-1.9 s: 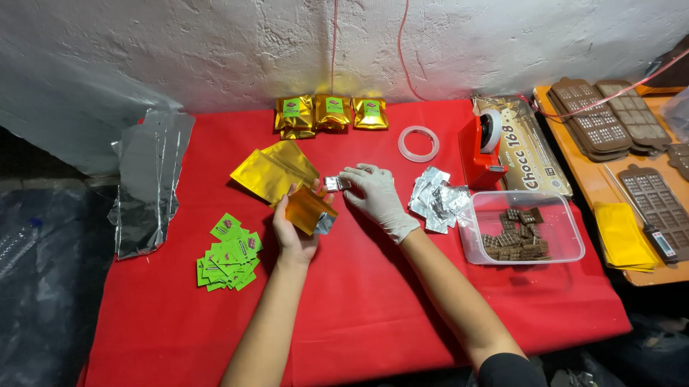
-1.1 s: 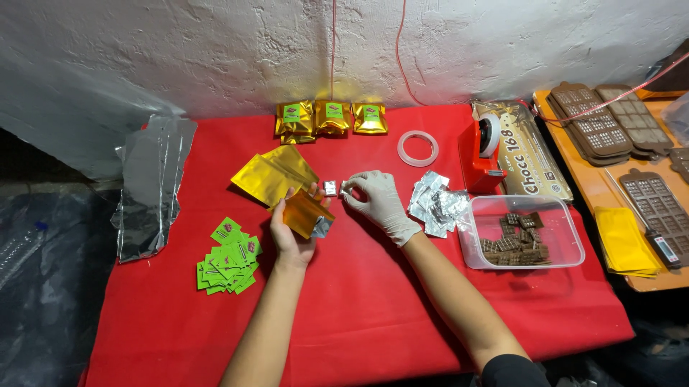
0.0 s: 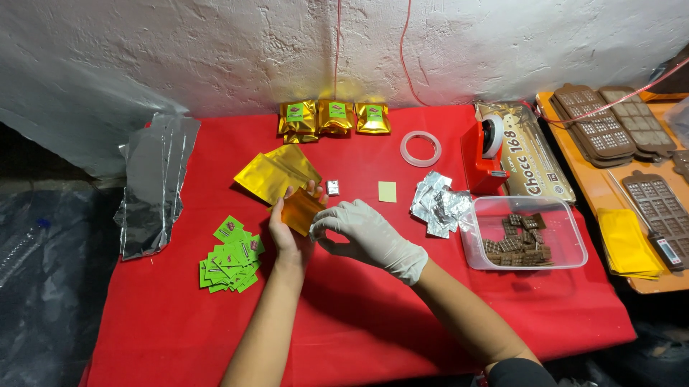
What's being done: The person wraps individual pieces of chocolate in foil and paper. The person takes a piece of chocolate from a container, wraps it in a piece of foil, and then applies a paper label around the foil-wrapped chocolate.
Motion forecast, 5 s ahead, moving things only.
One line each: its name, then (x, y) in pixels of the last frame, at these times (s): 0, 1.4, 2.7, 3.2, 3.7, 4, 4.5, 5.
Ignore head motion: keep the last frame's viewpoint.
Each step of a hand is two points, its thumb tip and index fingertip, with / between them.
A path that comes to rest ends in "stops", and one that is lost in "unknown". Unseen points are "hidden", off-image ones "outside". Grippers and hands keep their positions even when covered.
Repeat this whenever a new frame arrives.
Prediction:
right hand: (319, 238)/(321, 234) (318, 220)/(319, 222) (320, 220)/(322, 220) (327, 224)/(325, 224) (357, 190)/(350, 184) (337, 208)/(338, 182) (334, 203)/(333, 190) (338, 201)/(337, 190)

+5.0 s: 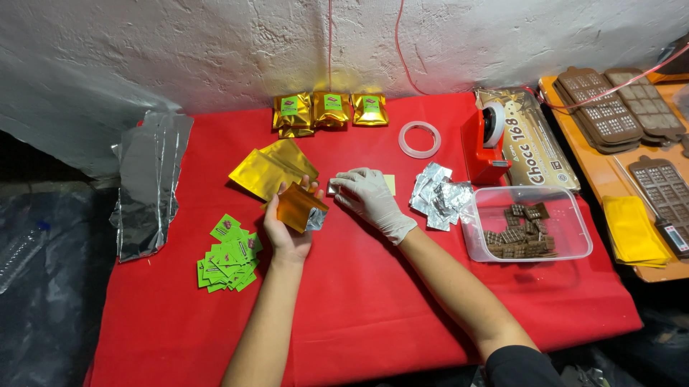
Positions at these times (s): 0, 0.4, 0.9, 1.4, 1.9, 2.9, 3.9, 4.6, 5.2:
foil-wrapped chocolate piece: (333, 188) (334, 188) (343, 173) (329, 215) (309, 219) hidden hidden hidden hidden
right hand: (335, 196)/(334, 185) (336, 196)/(335, 187) (349, 177)/(343, 175) (340, 211)/(329, 205) (320, 222)/(313, 213) (311, 230)/(300, 219) (305, 249)/(309, 232) (305, 244)/(303, 226) (308, 240)/(306, 229)

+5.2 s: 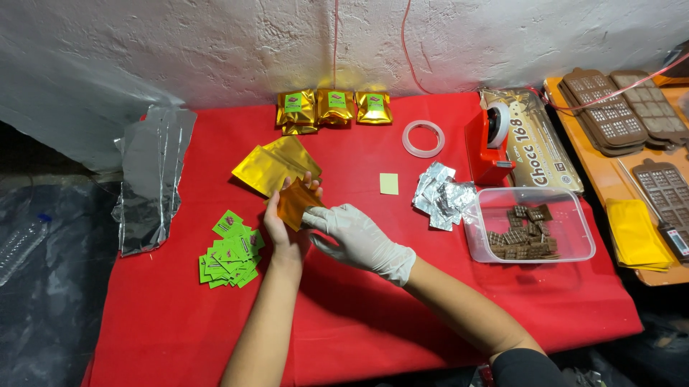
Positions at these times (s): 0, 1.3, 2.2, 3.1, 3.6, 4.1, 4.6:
gold foil pouch: (297, 204) (324, 192) (355, 205) (357, 217) (360, 222) stops
left hand: (277, 190)/(289, 179) (305, 185)/(319, 181) (344, 203)/(343, 199) (342, 212)/(339, 214) (340, 214)/(339, 216) (354, 217)/(348, 211) (345, 213)/(347, 210)
right hand: (311, 238)/(309, 227) (345, 193)/(337, 191) (365, 208)/(363, 186) (360, 227)/(360, 210) (359, 217)/(357, 217) (364, 214)/(362, 209) (362, 220)/(361, 213)

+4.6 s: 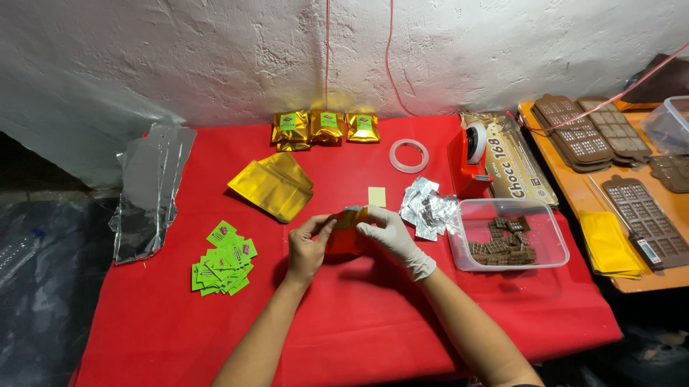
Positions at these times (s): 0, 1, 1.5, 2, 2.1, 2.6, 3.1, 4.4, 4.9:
left hand: (333, 221)/(336, 219) (345, 227)/(342, 216) (330, 224)/(339, 220) (321, 233)/(327, 238) (325, 231)/(331, 234) (326, 229)/(332, 230) (328, 228)/(330, 204) (336, 228)/(337, 233) (343, 227)/(346, 220)
right hand: (349, 227)/(348, 220) (354, 221)/(354, 225) (359, 222)/(350, 214) (364, 225)/(358, 217) (366, 226)/(363, 221) (367, 226)/(365, 223) (371, 223)/(368, 220) (351, 234)/(348, 216) (351, 233)/(348, 216)

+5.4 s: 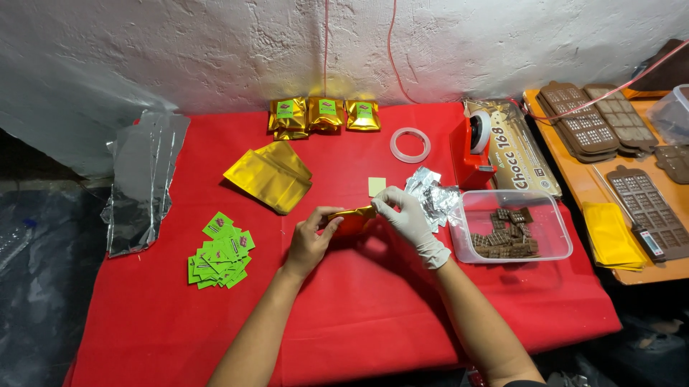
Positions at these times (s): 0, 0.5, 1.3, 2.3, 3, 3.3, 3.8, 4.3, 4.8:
right hand: (371, 203)/(375, 210) (368, 204)/(371, 210) (360, 212)/(358, 199) (352, 219)/(352, 194) (360, 206)/(357, 199) (354, 221)/(353, 208) (350, 223)/(351, 209) (358, 210)/(355, 206) (357, 213)/(357, 211)

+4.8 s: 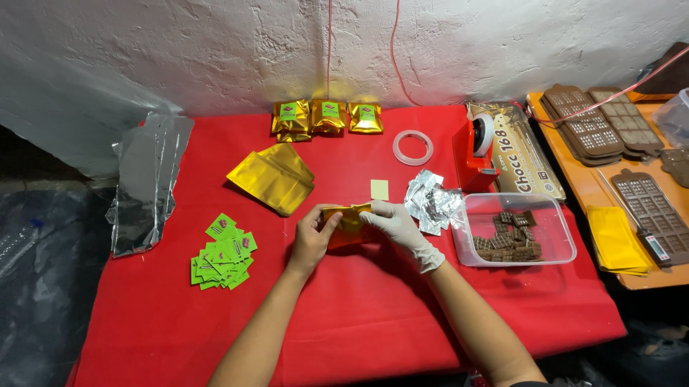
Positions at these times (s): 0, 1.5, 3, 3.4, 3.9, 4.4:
right hand: (359, 216)/(359, 214) (356, 213)/(355, 210) (490, 161)/(490, 172) (497, 159)/(496, 171) (499, 172)/(501, 186) (487, 183)/(500, 194)

